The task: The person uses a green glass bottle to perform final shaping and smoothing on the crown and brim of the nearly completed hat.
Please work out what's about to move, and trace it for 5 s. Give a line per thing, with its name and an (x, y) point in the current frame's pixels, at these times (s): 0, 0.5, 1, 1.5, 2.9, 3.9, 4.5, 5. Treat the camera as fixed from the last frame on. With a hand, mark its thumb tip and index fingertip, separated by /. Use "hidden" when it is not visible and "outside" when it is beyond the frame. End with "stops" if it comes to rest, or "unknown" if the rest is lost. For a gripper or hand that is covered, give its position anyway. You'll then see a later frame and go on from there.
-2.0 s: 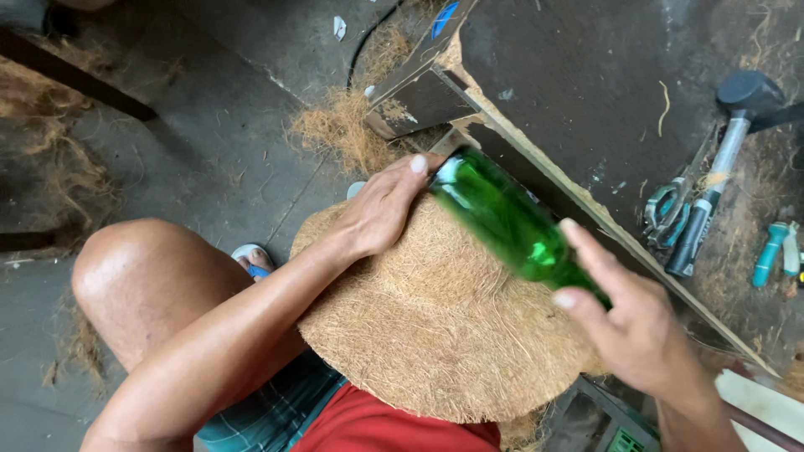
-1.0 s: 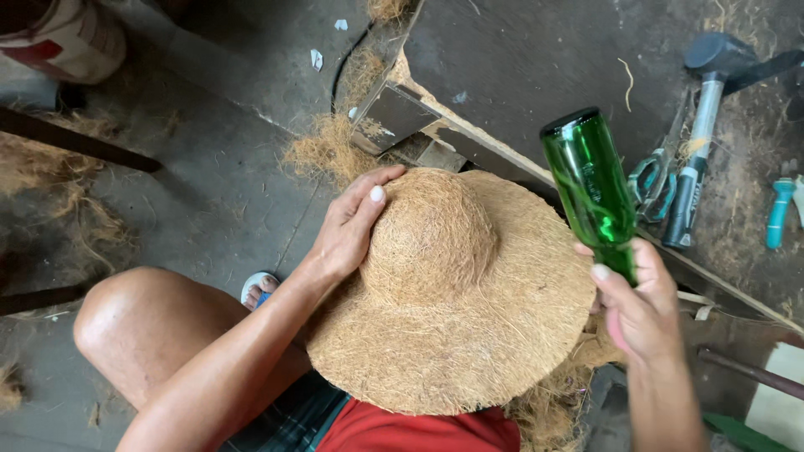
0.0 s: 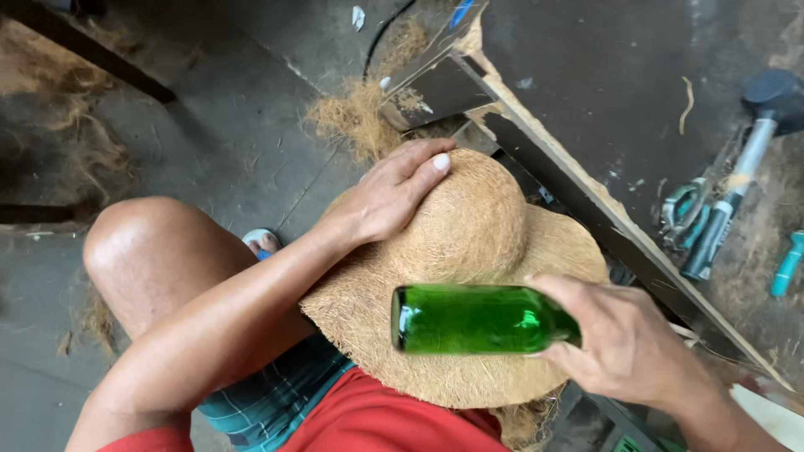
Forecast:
green glass bottle: (477, 319) (499, 224) (487, 268) (526, 285) (476, 252) (585, 229) (518, 356) (475, 308)
tan coconut-fibre hat: (452, 274) (452, 280) (456, 293) (451, 275) (450, 292) (458, 282) (449, 282) (454, 275)
left hand: (444, 157)/(454, 141) (446, 153)/(460, 142) (449, 160)/(462, 141) (458, 198)/(451, 139) (449, 159)/(478, 152) (459, 220)/(454, 142) (438, 208)/(448, 147) (450, 161)/(472, 149)
right hand: (535, 343)/(534, 281) (580, 260)/(556, 280) (553, 272)/(529, 244) (585, 318)/(559, 270) (566, 266)/(540, 270) (623, 307)/(605, 281) (576, 438)/(546, 348) (529, 353)/(542, 290)

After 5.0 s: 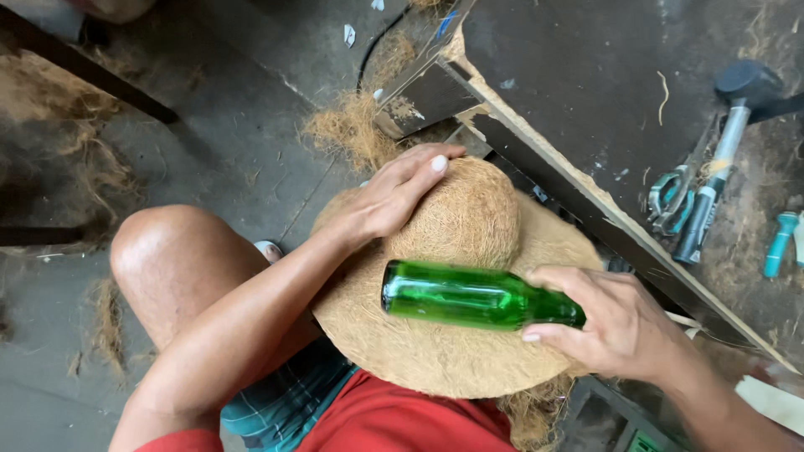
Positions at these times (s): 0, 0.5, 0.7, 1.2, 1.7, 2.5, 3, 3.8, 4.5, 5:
green glass bottle: (475, 298) (520, 239) (488, 295) (634, 178) (650, 276) (489, 209) (492, 227) (559, 197) (580, 217) (676, 238)
tan coconut-fibre hat: (452, 266) (457, 273) (459, 266) (463, 272) (449, 275) (454, 274) (460, 276) (477, 267) (482, 288) (469, 321)
left hand: (442, 157)/(463, 148) (444, 152)/(470, 146) (440, 155)/(467, 149) (460, 201)/(450, 140) (432, 209)/(447, 146) (427, 162)/(455, 153) (438, 167)/(460, 153) (442, 217)/(440, 148) (465, 275)/(452, 158) (444, 294)/(426, 173)
right hand: (529, 337)/(537, 276) (569, 306)/(544, 243) (548, 307)/(521, 267) (620, 255)/(618, 226) (578, 358)/(568, 326) (566, 258)/(537, 238) (587, 233)/(537, 241) (615, 266)/(591, 232) (632, 282)/(606, 255) (719, 313)/(653, 299)

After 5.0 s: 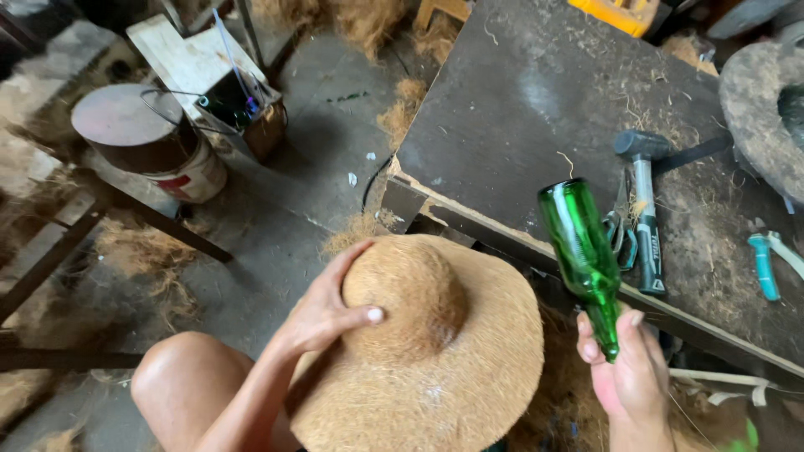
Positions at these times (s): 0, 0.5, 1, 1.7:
green glass bottle: (583, 257) (687, 276) (635, 296) (612, 233)
tan coconut-fibre hat: (415, 342) (427, 212) (485, 159) (474, 152)
left hand: (380, 314)/(372, 241) (427, 273)/(357, 154) (422, 151)/(395, 118) (455, 185)/(434, 126)
right hand: (638, 310)/(592, 314) (729, 356)/(646, 314) (662, 354)/(625, 353) (630, 284)/(622, 286)

